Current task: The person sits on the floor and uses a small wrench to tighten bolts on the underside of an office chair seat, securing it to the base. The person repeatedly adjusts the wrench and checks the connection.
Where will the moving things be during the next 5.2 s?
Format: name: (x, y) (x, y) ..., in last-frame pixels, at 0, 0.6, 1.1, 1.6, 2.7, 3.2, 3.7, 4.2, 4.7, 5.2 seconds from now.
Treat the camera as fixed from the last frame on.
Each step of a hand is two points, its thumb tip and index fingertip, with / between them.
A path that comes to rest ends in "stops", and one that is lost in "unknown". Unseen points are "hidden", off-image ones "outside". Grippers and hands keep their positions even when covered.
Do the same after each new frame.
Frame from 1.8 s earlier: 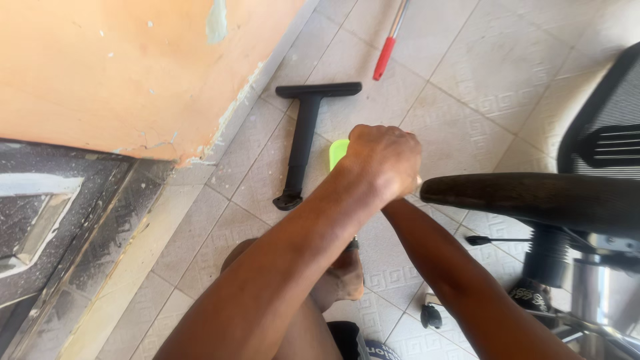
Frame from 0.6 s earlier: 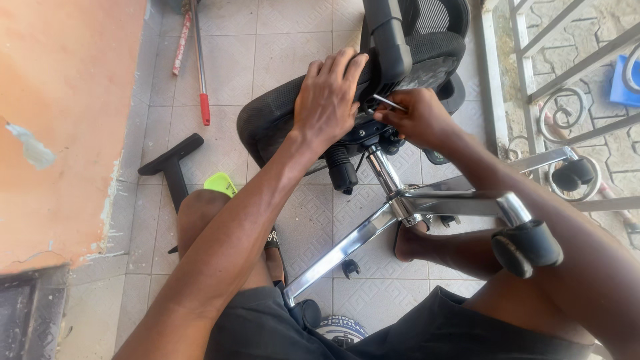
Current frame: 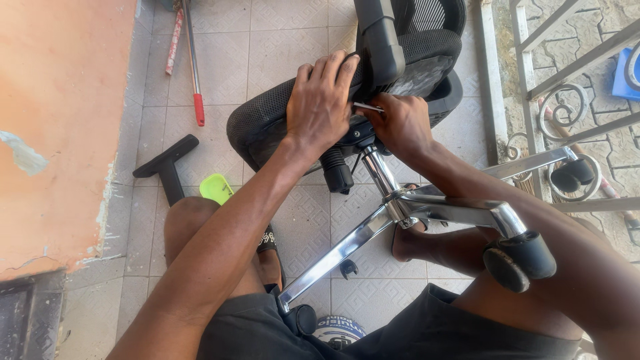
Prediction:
silver hex key: (369, 107) (364, 112) (372, 118) (373, 117) (380, 126) (375, 123) (375, 124) (374, 122) (376, 130) (376, 125)
left hand: (350, 97)/(355, 49) (357, 119)/(367, 121) (362, 114)/(367, 117) (362, 109)/(369, 113) (362, 108)/(369, 113) (370, 113)/(376, 117) (372, 111)/(369, 120) (371, 111)/(377, 121) (369, 117)/(377, 120) (373, 111)/(373, 121)
right hand: (362, 108)/(372, 107) (367, 107)/(377, 103) (372, 119)/(379, 118) (380, 108)/(385, 127) (375, 124)/(377, 128) (378, 119)/(370, 130) (378, 144)/(381, 144) (376, 128)/(369, 136) (374, 123)/(366, 137) (370, 138)/(374, 141)

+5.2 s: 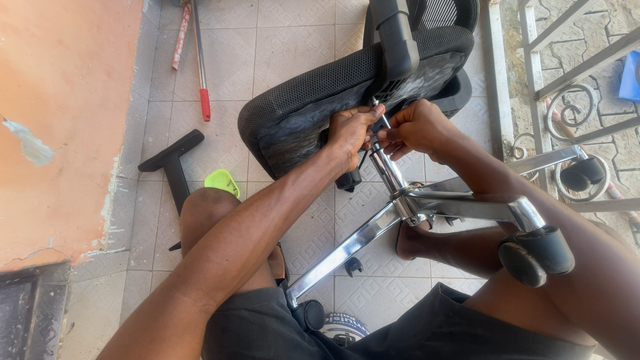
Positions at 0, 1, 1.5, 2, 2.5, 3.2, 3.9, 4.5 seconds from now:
right hand: (380, 133)/(384, 137) (380, 129)/(387, 133) (381, 122)/(387, 138) (386, 121)/(376, 131) (381, 135)/(388, 137) (381, 119)/(388, 134) (386, 108)/(391, 132) (385, 122)/(383, 133)

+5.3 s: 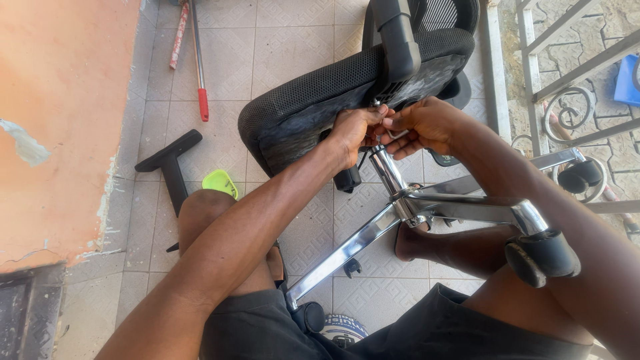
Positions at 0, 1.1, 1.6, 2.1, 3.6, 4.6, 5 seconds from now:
left hand: (385, 107)/(393, 118) (392, 106)/(378, 125) (380, 107)/(392, 120) (389, 104)/(388, 124) (394, 111)/(385, 128) (393, 108)/(388, 124) (386, 108)/(392, 117)
right hand: (385, 118)/(383, 132) (381, 134)/(391, 137) (385, 116)/(383, 134) (386, 128)/(385, 138) (386, 142)/(399, 143) (391, 134)/(383, 134) (394, 117)/(380, 133)

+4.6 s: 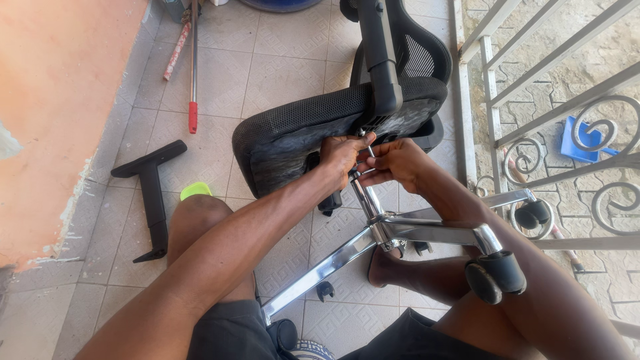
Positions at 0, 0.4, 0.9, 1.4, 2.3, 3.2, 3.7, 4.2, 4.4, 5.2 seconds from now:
silver hex key: (370, 150) (368, 153) (368, 151) (364, 150) (365, 151) (366, 149) (362, 150) (359, 142) (359, 148) (361, 148)
black mesh office chair: (342, 126) (342, 126) (342, 126) (342, 126) (342, 126) (349, 140) (345, 141) (342, 139) (340, 136) (338, 133)
left hand: (372, 136)/(367, 150) (366, 136)/(371, 145) (371, 137)/(366, 150) (360, 133)/(372, 140) (368, 131)/(361, 151) (401, 90)/(369, 87) (391, 90)/(377, 83) (391, 88)/(371, 85) (391, 84)/(374, 81) (378, 84)/(369, 85)
right hand: (370, 159)/(362, 159) (373, 145)/(360, 158) (369, 167)/(375, 163) (369, 153)/(353, 156) (373, 154)/(361, 161) (365, 144)/(359, 155) (364, 143)/(356, 156) (361, 137)/(355, 153) (364, 139)/(358, 149) (366, 143)/(362, 151)

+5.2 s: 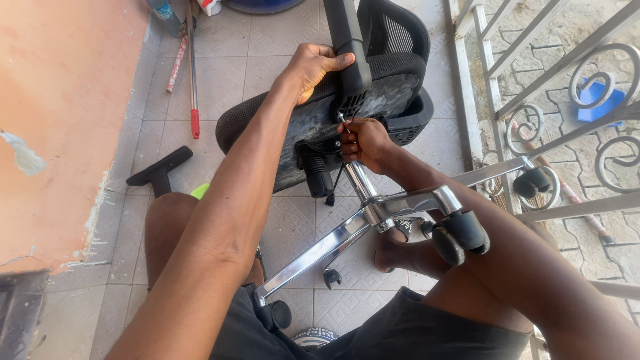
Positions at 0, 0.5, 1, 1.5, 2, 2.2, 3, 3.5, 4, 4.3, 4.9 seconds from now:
silver hex key: (346, 127) (349, 136) (345, 120) (344, 116) (362, 109) (360, 109) (359, 106) (357, 110) (368, 108) (360, 109) (355, 124)
left hand: (352, 60)/(347, 64) (343, 64)/(338, 60) (332, 116)/(344, 121) (334, 113)/(339, 121) (339, 115)/(344, 119) (337, 114)/(340, 119) (333, 113)/(338, 119) (329, 116)/(342, 121) (332, 115)/(344, 119) (331, 115)/(343, 120) (341, 113)/(347, 119)
right hand: (351, 121)/(346, 129) (349, 116)/(339, 128) (347, 116)/(341, 124) (340, 121)/(341, 126) (347, 116)/(353, 125) (342, 116)/(349, 126) (337, 111)/(342, 123) (348, 107)/(342, 122) (342, 111)/(351, 120) (343, 106)/(342, 121) (357, 134)/(353, 137)

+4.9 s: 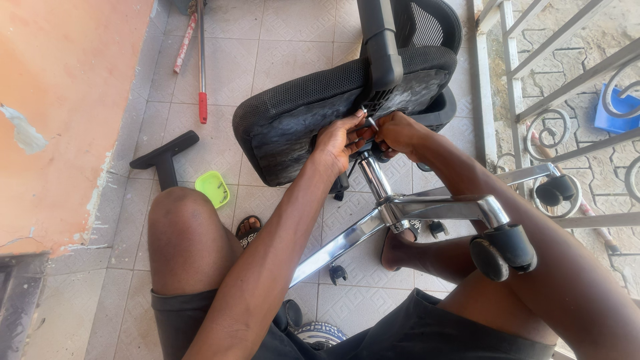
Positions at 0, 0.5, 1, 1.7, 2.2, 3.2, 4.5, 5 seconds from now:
right hand: (374, 134)/(370, 138) (373, 133)/(368, 134) (374, 126)/(369, 132) (365, 127)/(359, 138) (361, 143)/(361, 146) (361, 145)/(368, 148) (367, 134)/(365, 139) (363, 141)/(371, 144)

